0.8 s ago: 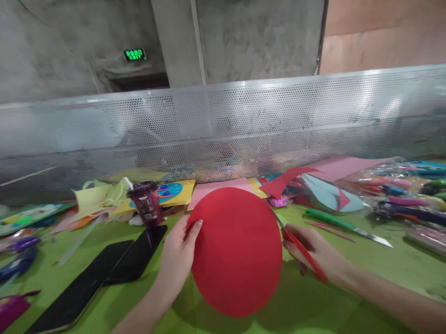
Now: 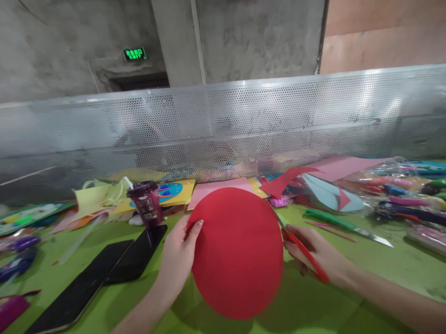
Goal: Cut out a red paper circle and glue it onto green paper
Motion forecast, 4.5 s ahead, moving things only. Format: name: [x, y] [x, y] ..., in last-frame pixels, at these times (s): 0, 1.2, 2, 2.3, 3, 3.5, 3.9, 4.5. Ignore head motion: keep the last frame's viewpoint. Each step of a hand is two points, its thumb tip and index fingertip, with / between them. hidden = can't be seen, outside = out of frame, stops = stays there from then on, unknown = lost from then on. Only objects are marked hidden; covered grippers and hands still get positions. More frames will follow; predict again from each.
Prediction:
red paper circle: [237, 252] [235, 251] [235, 244] [232, 241] [255, 267] [240, 228] [243, 230] [243, 231]
red-handled scissors: [295, 242] [294, 240] [294, 231] [292, 227] [298, 227] [300, 221] [297, 228] [297, 230]
left hand: [201, 220]/[204, 218] [201, 219]/[203, 216] [202, 220]/[204, 219] [203, 218]/[205, 215] [222, 230]/[228, 229] [214, 225]/[214, 233] [214, 225]/[216, 233] [214, 225]/[214, 237]
right hand: [280, 240]/[289, 249] [280, 240]/[290, 251] [281, 237]/[295, 243] [280, 228]/[292, 239] [282, 234]/[287, 237] [287, 221]/[297, 237] [286, 233]/[290, 237] [287, 238]/[292, 239]

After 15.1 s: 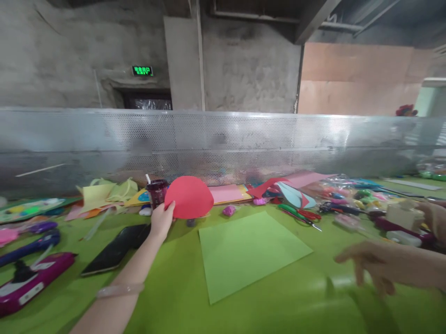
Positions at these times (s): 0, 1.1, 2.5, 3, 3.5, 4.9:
green paper sheet: [247, 250] [260, 255] [336, 254] [296, 232] [299, 241] [254, 257]
right hand: [347, 255]/[327, 251] [272, 217]/[273, 220] [310, 198]/[307, 200] [298, 192]/[297, 193] [299, 199]/[298, 201] [296, 209]/[295, 212]

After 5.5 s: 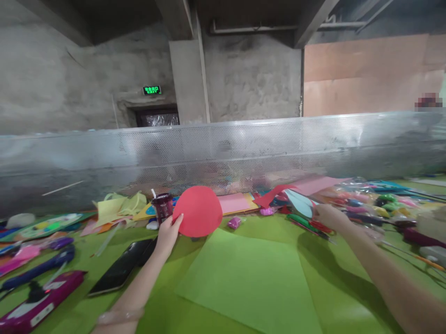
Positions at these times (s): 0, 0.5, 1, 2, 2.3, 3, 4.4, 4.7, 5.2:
red paper circle: [198, 212] [196, 211] [218, 242] [225, 261] stops
left hand: [184, 214]/[184, 213] [182, 214]/[183, 214] [204, 227]/[204, 230] [218, 229]/[219, 232] [220, 231]/[220, 232] [220, 228]/[221, 228] [223, 227]/[223, 224] stops

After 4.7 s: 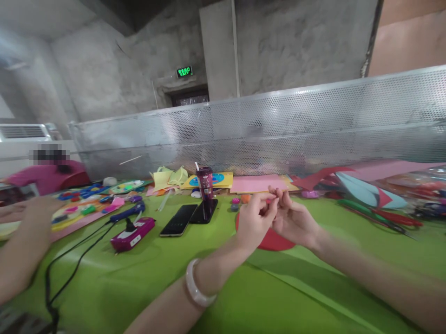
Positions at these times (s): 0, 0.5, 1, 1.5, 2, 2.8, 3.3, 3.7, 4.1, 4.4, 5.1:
left hand: [276, 201]/[274, 199] [276, 199]/[275, 196] [273, 198]/[273, 197] [274, 199]/[273, 199] [273, 200]/[273, 199] [270, 195]/[269, 194] [268, 195]/[266, 195] [269, 197]/[267, 197] [267, 196]/[266, 197] [265, 194]/[265, 194] [263, 193]/[264, 193]
right hand: [281, 190]/[273, 187] [282, 191]/[273, 184] [283, 193]/[271, 183] [280, 191]/[273, 184] [280, 191]/[272, 185] [277, 192]/[269, 185] [274, 192]/[267, 185] [273, 192]/[266, 186] [276, 188]/[272, 181] [273, 192]/[265, 186] [271, 194]/[263, 189]

